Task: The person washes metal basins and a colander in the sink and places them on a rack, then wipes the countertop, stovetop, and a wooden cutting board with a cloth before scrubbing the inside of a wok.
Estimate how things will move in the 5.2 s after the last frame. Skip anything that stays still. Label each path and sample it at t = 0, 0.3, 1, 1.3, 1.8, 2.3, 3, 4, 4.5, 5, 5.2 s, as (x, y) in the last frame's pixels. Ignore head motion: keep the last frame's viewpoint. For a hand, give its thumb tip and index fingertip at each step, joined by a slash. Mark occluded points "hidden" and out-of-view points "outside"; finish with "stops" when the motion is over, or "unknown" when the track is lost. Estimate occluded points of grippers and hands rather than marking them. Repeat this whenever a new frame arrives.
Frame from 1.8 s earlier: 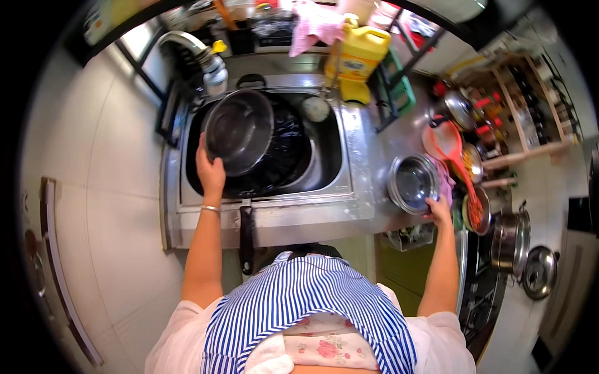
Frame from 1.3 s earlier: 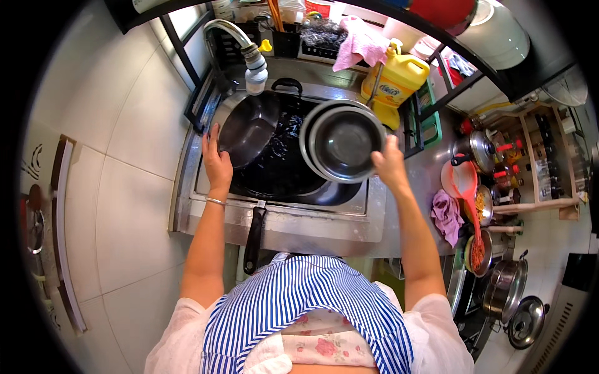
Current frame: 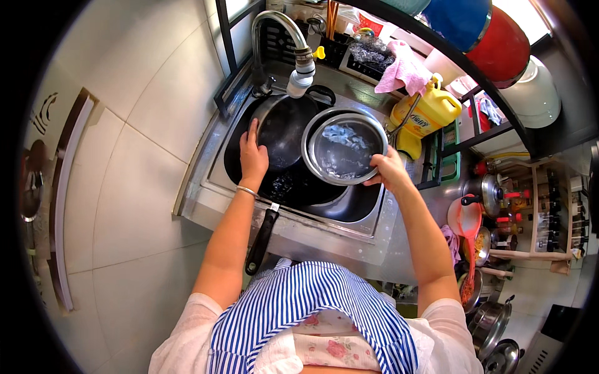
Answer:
large steel basin: (284, 129) (290, 141) (309, 139) (309, 141) (315, 145) (309, 137) (280, 144) (302, 130) (278, 150) (242, 157) (230, 153)
medium steel bowl: (342, 146) (360, 139) (371, 121) (362, 112) (344, 95) (345, 96) (374, 135) (418, 139) (409, 150) (322, 125) (311, 134)
small steel bowl: (347, 149) (366, 141) (376, 120) (369, 110) (352, 93) (353, 93) (367, 128) (393, 138) (370, 137) (302, 138) (295, 139)
left hand: (260, 146)/(255, 119) (268, 158)/(264, 142) (295, 175)/(302, 171) (296, 172)/(304, 170) (297, 172)/(307, 172) (291, 166)/(304, 168) (259, 134)/(254, 140) (286, 164)/(293, 161) (294, 184)/(314, 189) (270, 185)/(291, 185) (259, 181)/(281, 180)
right hand: (371, 161)/(370, 146) (388, 154)/(388, 141) (400, 132)/(398, 114) (394, 118)/(393, 100) (380, 95)/(385, 71) (383, 94)/(382, 72) (395, 135)/(401, 110) (413, 158)/(426, 147) (391, 156)/(402, 141) (327, 152)/(331, 146) (302, 160)/(311, 149)

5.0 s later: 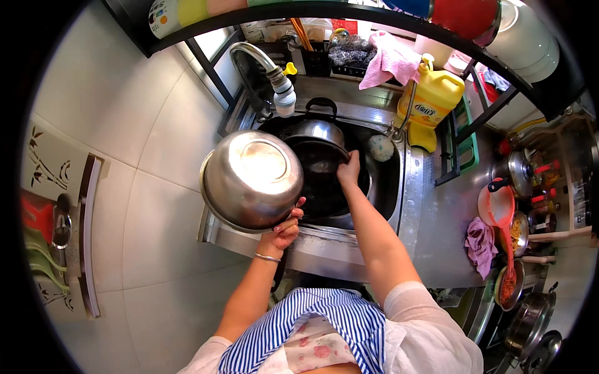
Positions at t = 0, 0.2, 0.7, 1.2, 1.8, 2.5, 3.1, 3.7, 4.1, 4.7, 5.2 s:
large steel basin: (253, 180) (240, 178) (238, 173) (235, 178) (231, 178) (234, 178) (256, 167) (308, 179) (224, 192) (232, 187) (244, 179)
medium steel bowl: (314, 137) (311, 148) (310, 164) (303, 181) stops
small steel bowl: (315, 151) (311, 154) (322, 169) (322, 160) (313, 164) (307, 129) (338, 119) (383, 134) (360, 135) (323, 140) (330, 134)
left hand: (284, 203)/(303, 200) (272, 201)/(292, 197) (270, 196)/(287, 192) (267, 201)/(285, 195) (263, 201)/(280, 196) (266, 197)/(283, 193) (282, 190)/(296, 189) (283, 210)/(285, 198) (238, 221)/(243, 223) (237, 219)/(243, 221) (252, 209)/(259, 208)
right hand: (342, 161)/(345, 155) (320, 174)/(329, 161) (341, 176)/(338, 156) (340, 166)/(346, 154) (335, 166)/(336, 162) (340, 139)/(318, 121) (371, 130)/(371, 105) (413, 143)/(418, 120) (378, 144)/(384, 129) (338, 157)/(351, 147) (353, 144)/(349, 126)

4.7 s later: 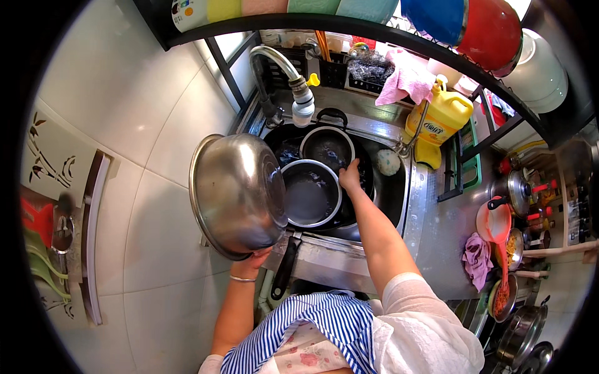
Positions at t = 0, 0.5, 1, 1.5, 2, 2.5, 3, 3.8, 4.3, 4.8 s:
large steel basin: (238, 194) (250, 188) (280, 172) (283, 170) (277, 173) (261, 173) (248, 179) (246, 191) (256, 178) (261, 171)
medium steel bowl: (309, 193) (309, 193) (309, 193) (309, 193) (309, 193) (309, 193) (309, 189) (314, 161) (315, 175) (349, 175)
small steel bowl: (328, 151) (337, 146) (364, 154) hidden (533, 46) hidden hidden hidden hidden hidden
left hand: (241, 226)/(248, 230) (258, 217)/(265, 217) (282, 203)/(284, 206) (285, 204)/(288, 207) (278, 206)/(283, 208) (268, 207)/(267, 212) (258, 211)/(258, 216) (257, 224)/(256, 229) (266, 213)/(266, 216) (268, 208)/(281, 200)
right hand: (341, 169)/(354, 159) (358, 157)/(356, 139) (410, 166)/(383, 151) unknown

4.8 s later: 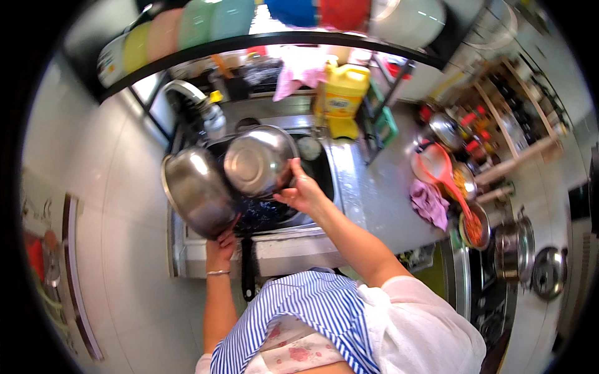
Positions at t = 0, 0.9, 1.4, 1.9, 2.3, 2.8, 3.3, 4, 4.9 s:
large steel basin: (199, 192) (234, 179) (237, 179) (237, 179) (279, 200) (284, 198) (300, 166) hidden hidden
medium steel bowl: (261, 161) (285, 174) (299, 163) (346, 186) (313, 209) (292, 202) (435, 286) hidden hidden
left hand: (216, 223)/(225, 212) (240, 213)/(256, 207) (246, 214)/(259, 207) (237, 220)/(241, 212) (254, 224)/(237, 204) (258, 225)/(247, 207) (218, 254)/(226, 219) (207, 241)/(210, 230) (218, 242)/(219, 233)
right hand: (297, 157)/(287, 166) (344, 172)/(323, 178) (346, 159)/(326, 173) (345, 173)/(349, 180) (323, 211)/(333, 188) (344, 223)/(331, 204) (406, 203)/(415, 160) unknown

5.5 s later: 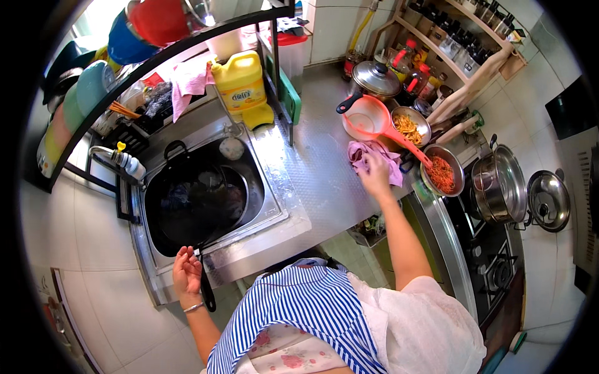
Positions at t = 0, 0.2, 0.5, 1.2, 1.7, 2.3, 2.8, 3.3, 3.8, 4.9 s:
crumpled pink-purple cloth: (373, 162) (374, 161) (342, 165) (320, 135) (305, 112) (305, 182) (266, 135) (286, 193) (363, 185) (312, 202)
blue-handled scissors: (407, 162) (407, 162) (407, 162) (407, 162) (407, 162) (407, 162) (407, 162) (407, 162) (407, 162) (389, 183)
left hand: (184, 254)/(184, 247) (196, 242)/(196, 235) (204, 242)/(204, 235) (220, 248)/(219, 243) (216, 267)/(215, 262) (207, 277)/(207, 271) (205, 288)/(204, 281) (213, 274)/(212, 266) (222, 257)/(221, 250) (273, 242)/(276, 238)
right hand: (355, 172)/(361, 156) (359, 165)/(373, 146) (332, 167)/(334, 151) (308, 143)/(313, 133) (288, 122)/(289, 112) (287, 185)/(287, 173) (251, 150)/(256, 133) (273, 211)/(273, 199) (370, 194)/(367, 188) (375, 187)/(379, 190)

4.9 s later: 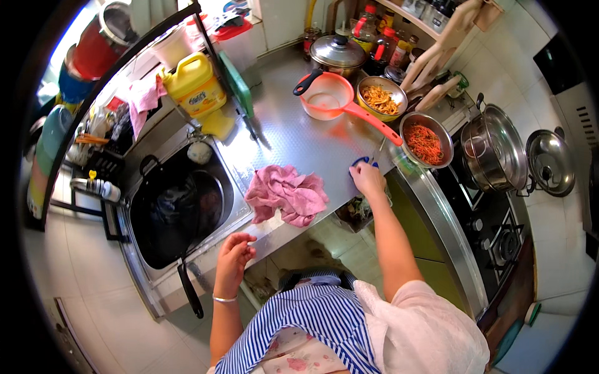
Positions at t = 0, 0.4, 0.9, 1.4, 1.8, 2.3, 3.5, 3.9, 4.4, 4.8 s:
crumpled pink-purple cloth: (285, 194) (285, 194) (285, 191) (289, 188) (292, 186) (295, 184) (277, 150) (246, 168) (232, 182) (184, 244)
blue-handled scissors: (369, 162) (315, 195) (244, 224) (177, 237) (175, 232) (165, 232) (231, 208) (235, 213) (225, 214) (197, 281)
left hand: (245, 243)/(248, 237) (269, 235)/(273, 231) (246, 226)/(252, 224) (179, 233)/(182, 233) (176, 227)/(178, 229) (168, 232)/(171, 234) (232, 216)/(234, 216) (238, 217)/(242, 215) (227, 218)/(232, 206) (211, 282)/(208, 270)
right hand: (354, 168)/(360, 170) (313, 212)/(315, 211) (303, 192)/(299, 180) (273, 210)/(262, 187) unknown

